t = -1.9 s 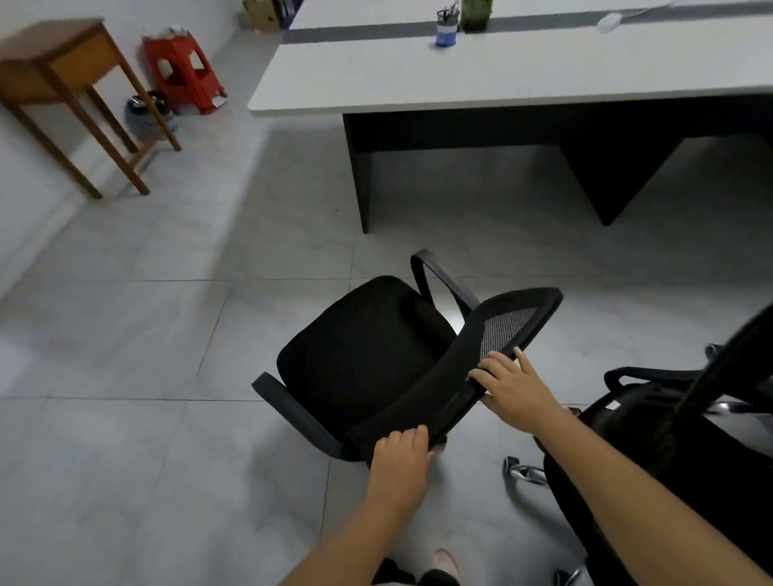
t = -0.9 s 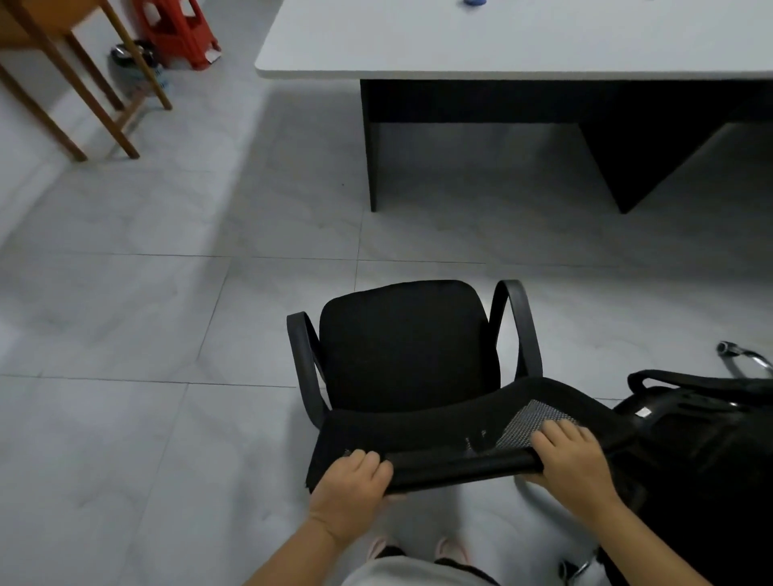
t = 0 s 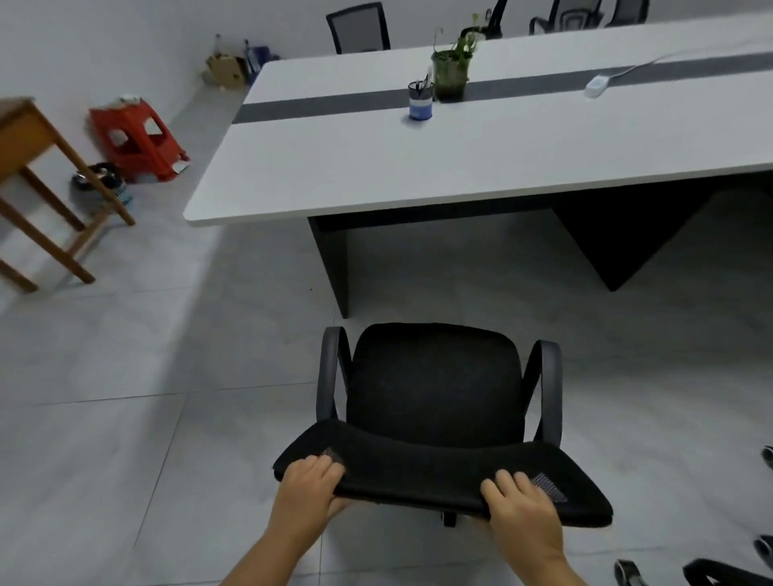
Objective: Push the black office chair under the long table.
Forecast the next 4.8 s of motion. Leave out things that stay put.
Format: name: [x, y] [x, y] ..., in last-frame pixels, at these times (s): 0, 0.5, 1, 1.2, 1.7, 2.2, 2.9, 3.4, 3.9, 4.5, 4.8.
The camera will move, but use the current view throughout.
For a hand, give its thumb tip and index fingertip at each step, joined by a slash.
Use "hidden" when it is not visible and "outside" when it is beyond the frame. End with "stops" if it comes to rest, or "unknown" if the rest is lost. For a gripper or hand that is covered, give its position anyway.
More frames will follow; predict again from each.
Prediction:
black mesh office chair with black base: [437, 423] [442, 344] [436, 295] [426, 282] [414, 270] [421, 278] [411, 268] stops
black mesh office chair with chrome base and white tag: [725, 573] [725, 573] [725, 573] [725, 573] [725, 573] [725, 573] [725, 573] [725, 573] outside outside outside
left hand: [355, 534]/[339, 499] [379, 375]/[364, 350] [385, 303]/[371, 279] [380, 279]/[370, 256] [381, 186]/[368, 220] [393, 213]/[387, 212] [476, 372]/[494, 374] [652, 459]/[689, 465] outside outside outside
right hand: [494, 509]/[493, 508] [477, 373]/[484, 357] [470, 298]/[474, 274] [453, 271]/[461, 249] [438, 240]/[446, 220] [445, 237]/[451, 216] [459, 463]/[482, 473] outside outside outside unknown

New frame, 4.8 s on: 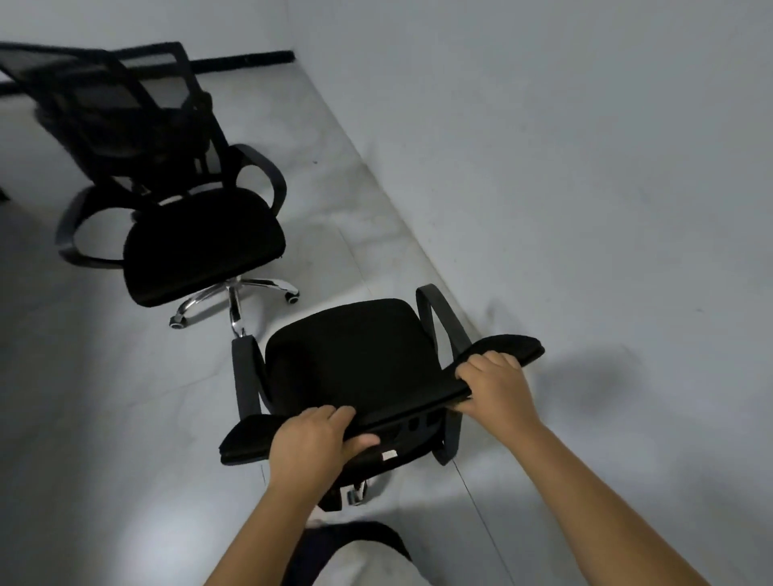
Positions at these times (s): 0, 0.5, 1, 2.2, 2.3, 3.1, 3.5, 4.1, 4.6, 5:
black mesh office chair with chrome base and white tag: [362, 387] [372, 372] [378, 361] [221, 407] [195, 403] [20, 391] outside outside outside outside
left hand: [376, 456]/[346, 441] [433, 355]/[397, 393] [481, 328]/[461, 364] [223, 333]/[235, 392] [206, 353]/[193, 395] outside outside outside outside outside
right hand: [446, 418]/[462, 392] [464, 318]/[486, 325] [478, 288]/[487, 274] [237, 301]/[245, 284] [202, 304]/[216, 287] outside outside outside outside outside

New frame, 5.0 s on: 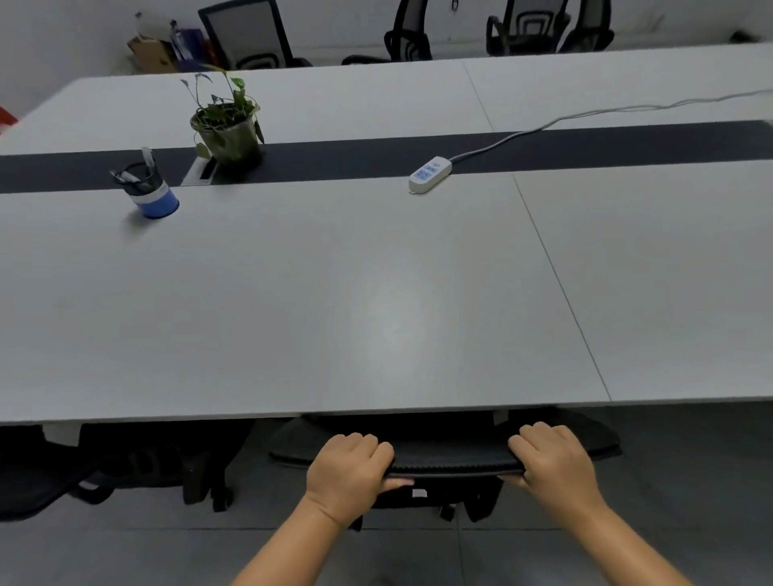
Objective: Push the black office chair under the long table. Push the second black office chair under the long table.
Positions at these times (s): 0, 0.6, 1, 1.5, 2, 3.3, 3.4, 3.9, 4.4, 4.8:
black mesh office chair with chrome base and white tag: [435, 457] [415, 456] [429, 441] stops
left hand: [420, 461]/[374, 470] [422, 461]/[413, 446] outside outside unknown
right hand: [504, 481]/[527, 465] [495, 476]/[508, 447] outside unknown

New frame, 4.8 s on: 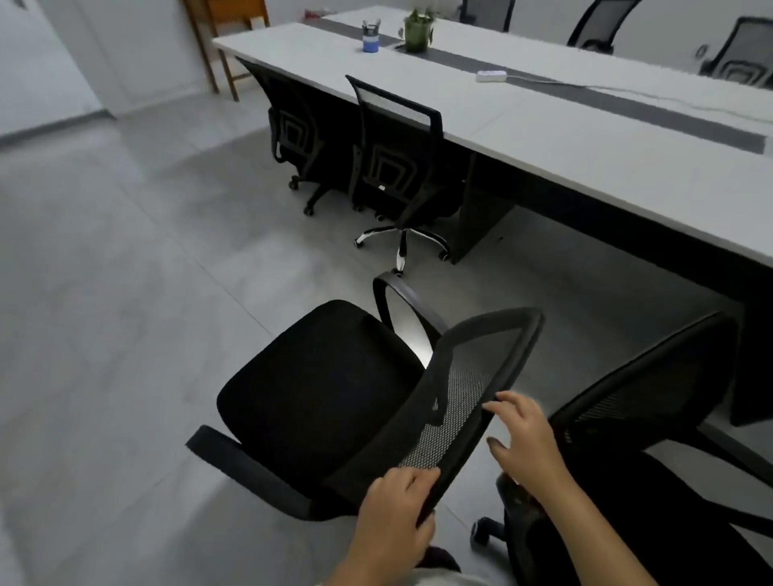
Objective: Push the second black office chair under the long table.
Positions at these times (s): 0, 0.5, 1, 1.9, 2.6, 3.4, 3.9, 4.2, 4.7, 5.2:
black mesh office chair with chrome base: [374, 411] [352, 429] [327, 432] [310, 429] [334, 400] [435, 306] [477, 254] [497, 232] [537, 211] [550, 192]
left hand: [445, 563]/[451, 507] [340, 575]/[323, 553] [280, 526]/[256, 522] [169, 549]/[157, 498] [231, 447]/[218, 446] [372, 299]/[356, 282] [436, 213]/[416, 223] [458, 187]/[441, 200] [504, 170]/[482, 186] [536, 151]/[518, 159]
right hand: [490, 437]/[483, 405] [436, 527]/[433, 486] [406, 571]/[418, 525] [322, 577]/[342, 552] [362, 520]/[392, 514] [448, 308]/[465, 343] [488, 247]/[502, 285] [499, 225]/[512, 258] [553, 200]/[563, 233] [571, 196]/[589, 210]

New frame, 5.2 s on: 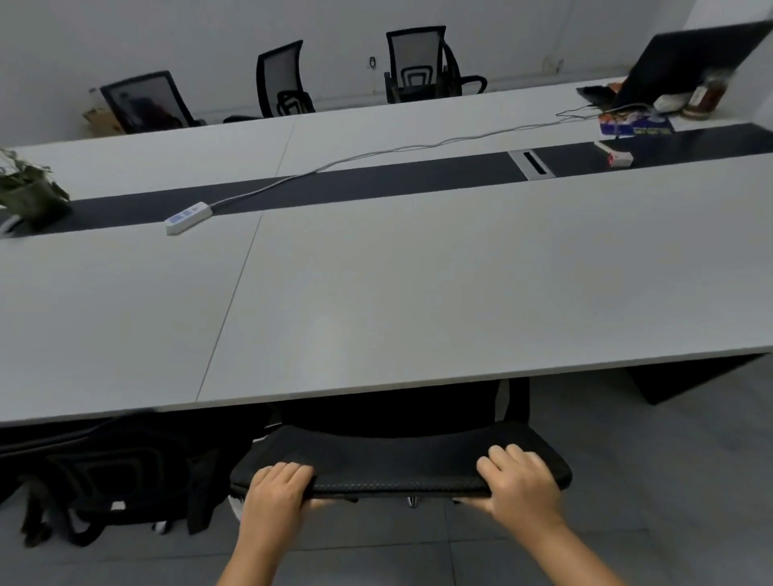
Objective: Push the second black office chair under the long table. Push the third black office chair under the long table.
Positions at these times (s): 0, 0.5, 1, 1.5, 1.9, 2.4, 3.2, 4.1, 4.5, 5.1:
left hand: [339, 475]/[314, 472] [329, 415]/[300, 422] [378, 455]/[367, 449] [520, 583]/[533, 554] outside outside unknown
right hand: [452, 491]/[492, 487] [435, 410]/[475, 425] [454, 462]/[485, 451] outside outside unknown

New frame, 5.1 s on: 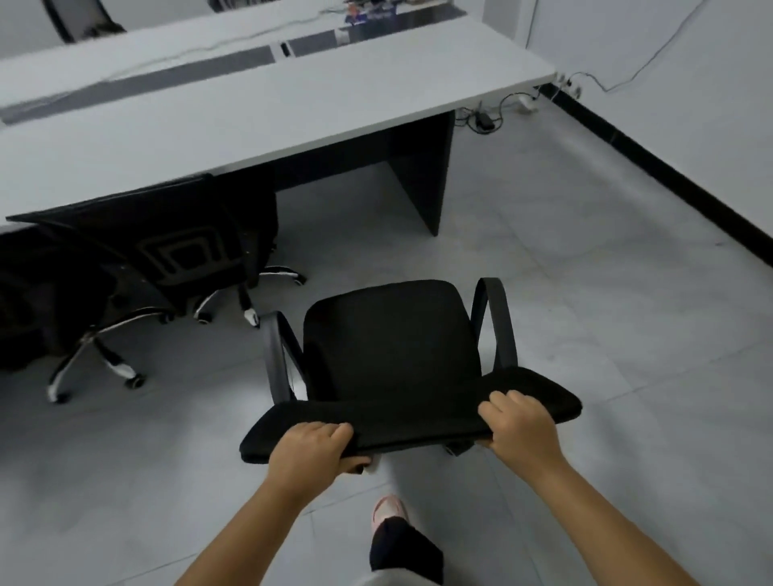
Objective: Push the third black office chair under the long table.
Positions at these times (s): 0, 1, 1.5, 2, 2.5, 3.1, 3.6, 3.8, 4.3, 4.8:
black mesh office chair with black base: [399, 375] [353, 237] [371, 169] [361, 156] [363, 158] [365, 149] [374, 138] [372, 137] [370, 135] [376, 133]
left hand: [381, 445]/[344, 460] [309, 274]/[291, 260] [342, 205]/[326, 186] [330, 132]/[317, 157] [340, 141]/[324, 173] [353, 166]/[332, 163] [369, 148]/[351, 141] [368, 143]/[351, 141] [361, 133]/[348, 139] [429, 167]/[435, 165]
right hand: [483, 438]/[494, 431] [392, 280]/[396, 258] [411, 196]/[417, 176] [395, 184]/[398, 162] [418, 180]/[410, 164] [398, 123]/[415, 145] [428, 134]/[422, 118] [423, 136]/[420, 120] [413, 136]/[411, 123] [455, 168]/[460, 157]

